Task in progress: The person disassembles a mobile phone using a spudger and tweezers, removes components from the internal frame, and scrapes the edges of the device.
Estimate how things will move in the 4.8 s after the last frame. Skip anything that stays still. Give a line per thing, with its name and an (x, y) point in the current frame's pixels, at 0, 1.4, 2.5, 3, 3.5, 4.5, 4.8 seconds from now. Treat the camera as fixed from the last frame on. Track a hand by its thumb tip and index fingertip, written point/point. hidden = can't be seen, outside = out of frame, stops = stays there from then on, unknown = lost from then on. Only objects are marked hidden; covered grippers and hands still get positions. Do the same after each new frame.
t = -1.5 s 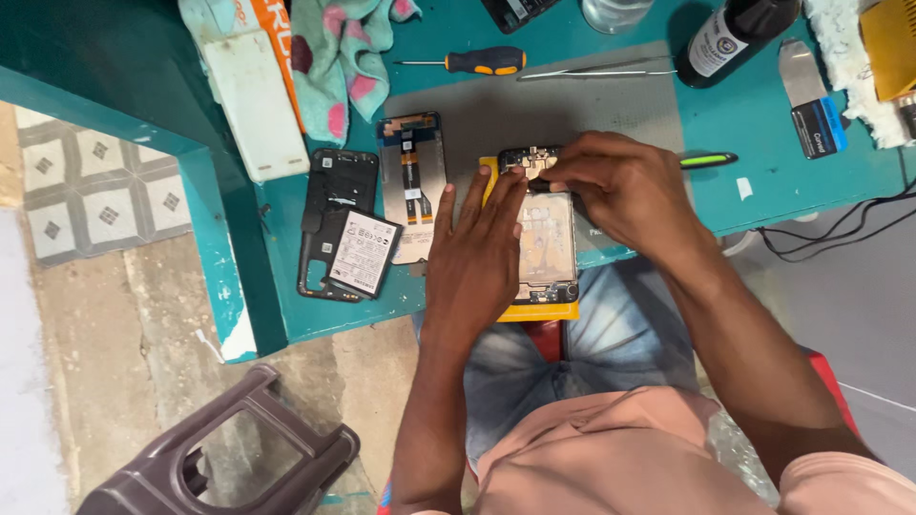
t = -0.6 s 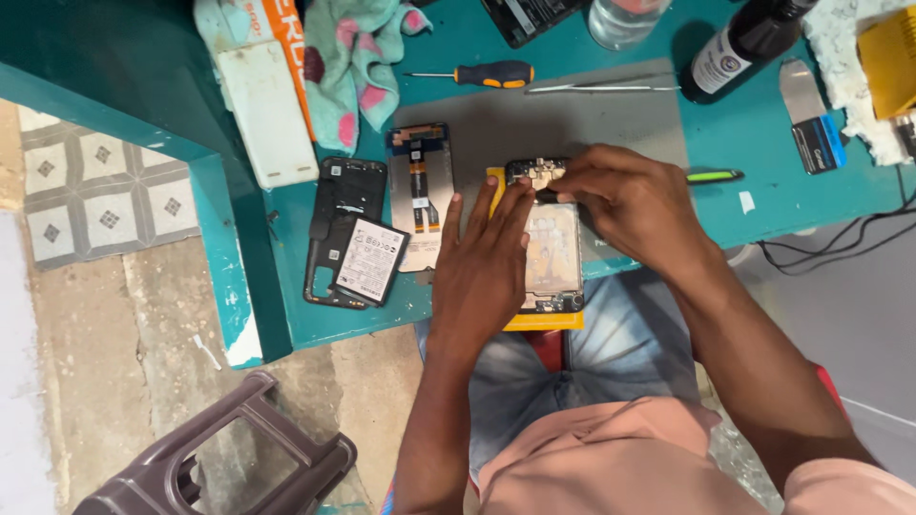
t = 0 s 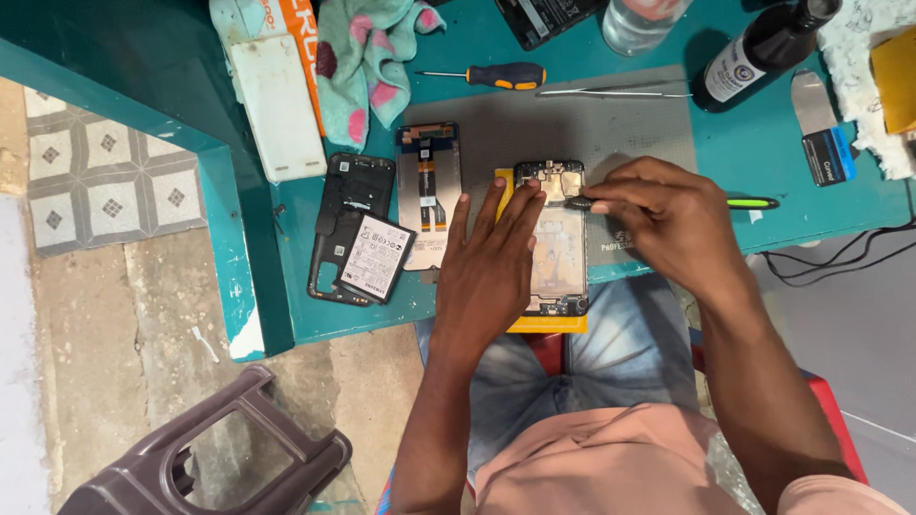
green and black toothbrush: (736, 203) (711, 189) (728, 181) (711, 194) (711, 196) (710, 185) (709, 184)
right hand: (602, 206)/(590, 184) (586, 206)/(564, 194) (595, 195)/(576, 183) (586, 206)/(566, 194) stops

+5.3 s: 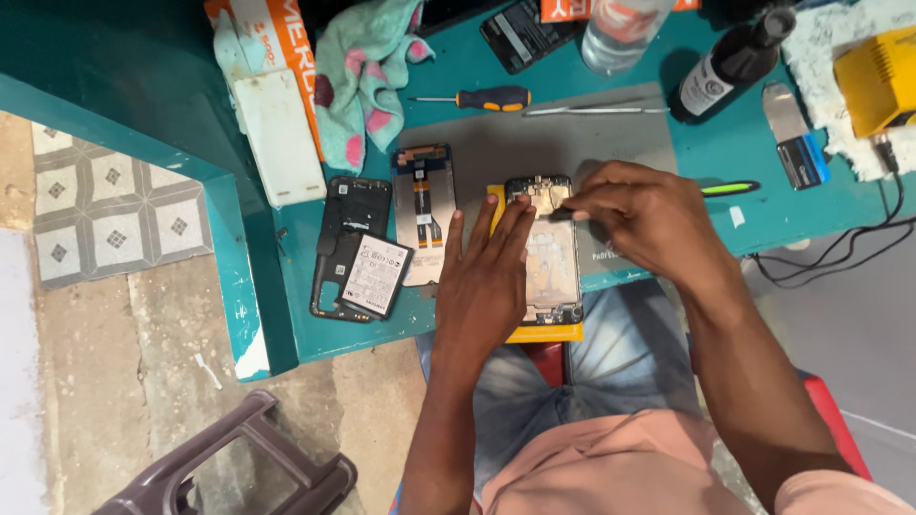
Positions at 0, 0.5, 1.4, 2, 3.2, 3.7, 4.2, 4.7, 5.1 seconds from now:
opened phone frame: (547, 250) (547, 250) (567, 244) (554, 232) (582, 231) (577, 236) stops
yellow packet: (535, 263) (535, 263) (571, 264) (565, 259) (578, 246) (572, 251) stops
green and black toothbrush: (714, 190) (699, 199) (737, 257) (723, 237) (746, 193) (744, 181) (647, 114) (626, 95) (616, 105)
left hand: (519, 259)/(529, 208) (517, 257)/(524, 208) (561, 282)/(535, 228) (595, 338)/(521, 245) (551, 285)/(498, 246) (550, 299)/(547, 249) stops
right hand: (596, 211)/(570, 202) (577, 215)/(561, 205) (599, 262)/(596, 214) (587, 243)/(587, 205) (643, 213)/(615, 194) (612, 231)/(597, 180) (553, 212)/(551, 208) (549, 202)/(546, 195) (549, 223)/(549, 222)

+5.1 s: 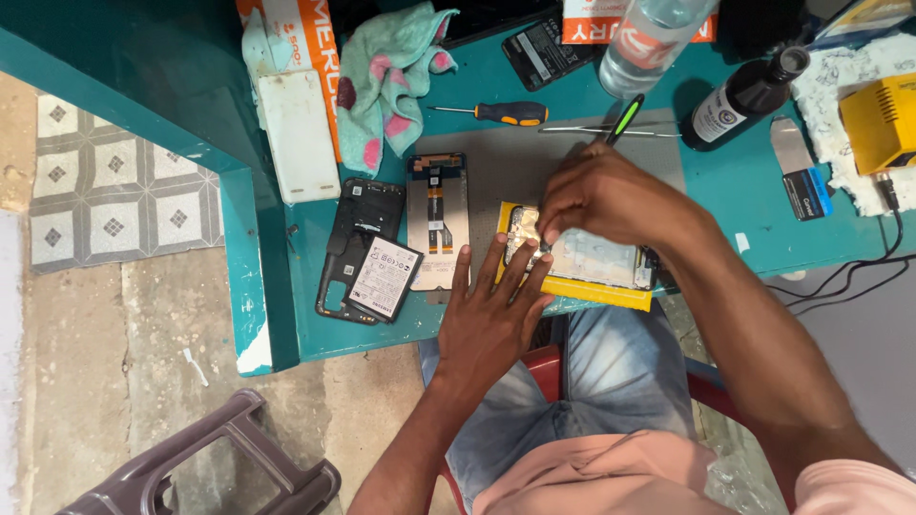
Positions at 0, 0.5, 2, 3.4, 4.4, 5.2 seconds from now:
green and black toothbrush: (621, 126) (622, 125) (648, 120) (627, 126) (911, 282) (840, 43)
dark bottle with white label: (736, 103) (736, 103) (736, 103) (736, 103) (770, 245) (737, 41)
right hand: (552, 233)/(552, 232) (549, 232)/(549, 228) (558, 216)/(555, 210) (553, 220)/(545, 213) (729, 280)/(784, 206) (731, 93)/(720, 58)

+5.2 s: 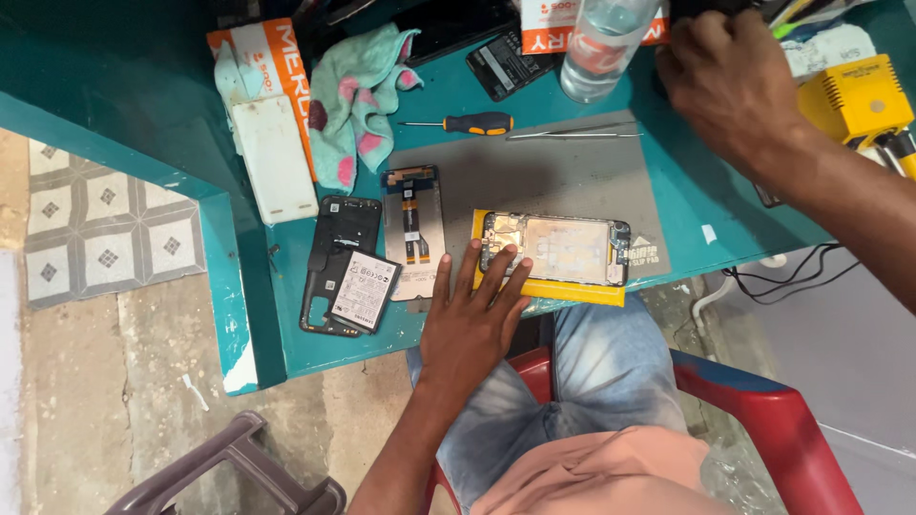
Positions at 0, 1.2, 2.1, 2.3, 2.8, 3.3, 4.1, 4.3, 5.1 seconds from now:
green and black toothbrush: (789, 26) (682, 195) (676, 189) stops
left hand: (526, 304)/(527, 263) (522, 309)/(524, 262) (497, 410)/(500, 401) outside outside outside outside outside/(541, 512) (588, 462)/(579, 457)
right hand: (690, 83)/(677, 49) (552, 230)/(537, 204) (662, 231)/(665, 208) (667, 295)/(665, 288) (690, 326)/(687, 311) (702, 335)/(702, 315) (575, 286)/(584, 241) (562, 311)/(567, 240) (572, 304)/(548, 249)

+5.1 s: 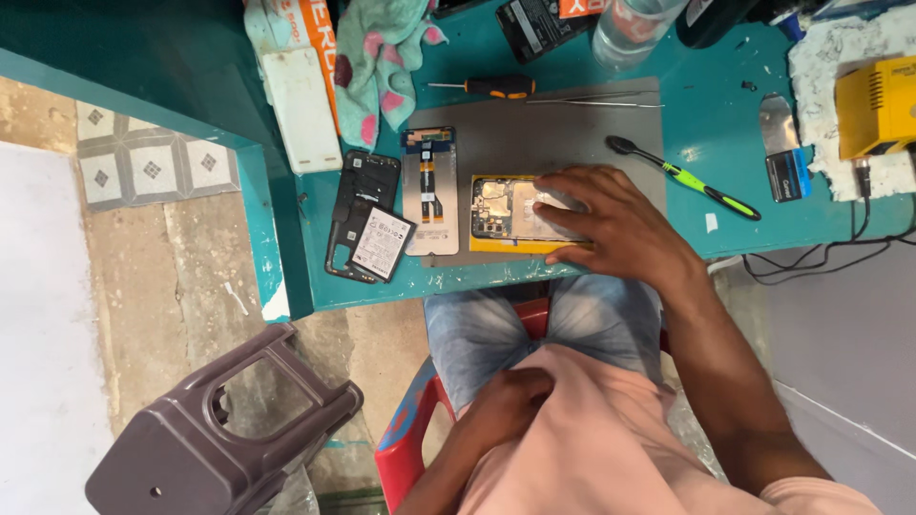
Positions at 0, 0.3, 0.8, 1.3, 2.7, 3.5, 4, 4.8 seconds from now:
opened phone frame: (535, 209) (535, 209) (537, 210) (524, 183) (538, 188) (537, 184) (576, 168) (624, 143)
yellow packet: (535, 217) (536, 216) (537, 215) (524, 191) (536, 189) (533, 189) (546, 190) (354, 172)
left hand: (552, 400)/(545, 395) (503, 260)/(480, 226) (503, 261)/(479, 234) (504, 258)/(473, 225) (497, 227)/(471, 193) (490, 230)/(469, 186) (547, 241)/(527, 168) (379, 215)/(313, 187)
right hand: (555, 266)/(539, 212) (563, 259)/(536, 200) (560, 258)/(558, 178) (549, 221)/(542, 141) (558, 236)/(587, 131) (555, 229)/(566, 184) (601, 197)/(604, 167) (685, 179)/(641, 156)

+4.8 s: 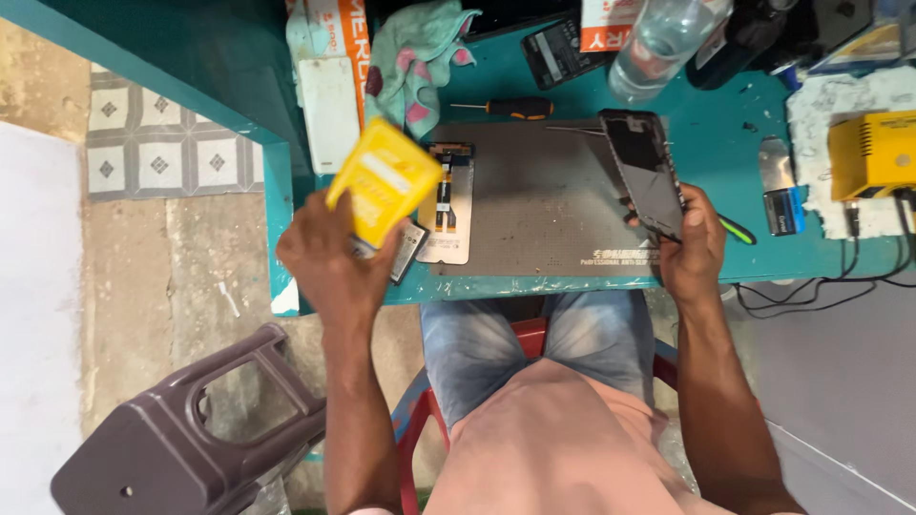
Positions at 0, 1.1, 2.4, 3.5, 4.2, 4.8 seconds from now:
opened phone frame: (641, 175) (648, 172) (571, 227) (567, 257) (571, 249) (564, 248)
yellow packet: (381, 183) (391, 176) (454, 156) stops
left hand: (402, 226)/(342, 194) (420, 204)/(365, 184) (197, 388)/outside (578, 300)/(526, 157) (541, 220)/(532, 166) (526, 214)/(529, 179)
right hand: (699, 213)/(656, 187) (708, 215)/(659, 192) (583, 261)/(573, 235) (591, 300)/(572, 297) (597, 285)/(551, 283) (603, 274)/(549, 262)

